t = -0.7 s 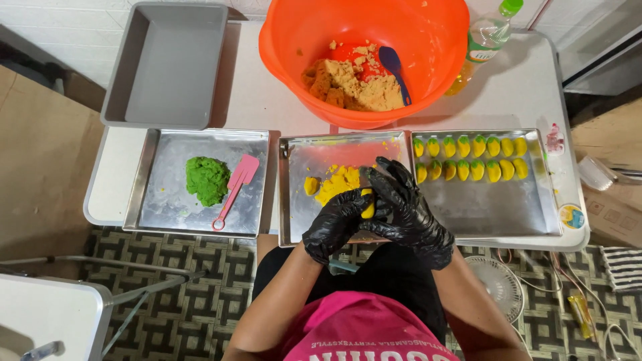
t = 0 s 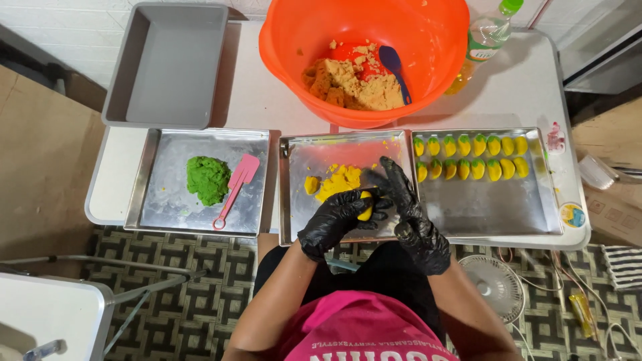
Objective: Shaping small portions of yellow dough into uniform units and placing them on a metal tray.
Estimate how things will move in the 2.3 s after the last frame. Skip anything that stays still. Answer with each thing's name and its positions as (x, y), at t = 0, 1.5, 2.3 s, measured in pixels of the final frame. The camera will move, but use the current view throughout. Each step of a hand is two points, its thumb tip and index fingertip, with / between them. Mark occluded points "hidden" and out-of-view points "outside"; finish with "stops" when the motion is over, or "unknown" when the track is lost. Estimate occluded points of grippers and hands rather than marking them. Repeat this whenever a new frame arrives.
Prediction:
left hand: (368, 197)/(371, 196) (352, 179)/(362, 181) (356, 190)/(360, 185)
right hand: (397, 194)/(391, 162) (352, 204)/(354, 183) (364, 201)/(366, 173)

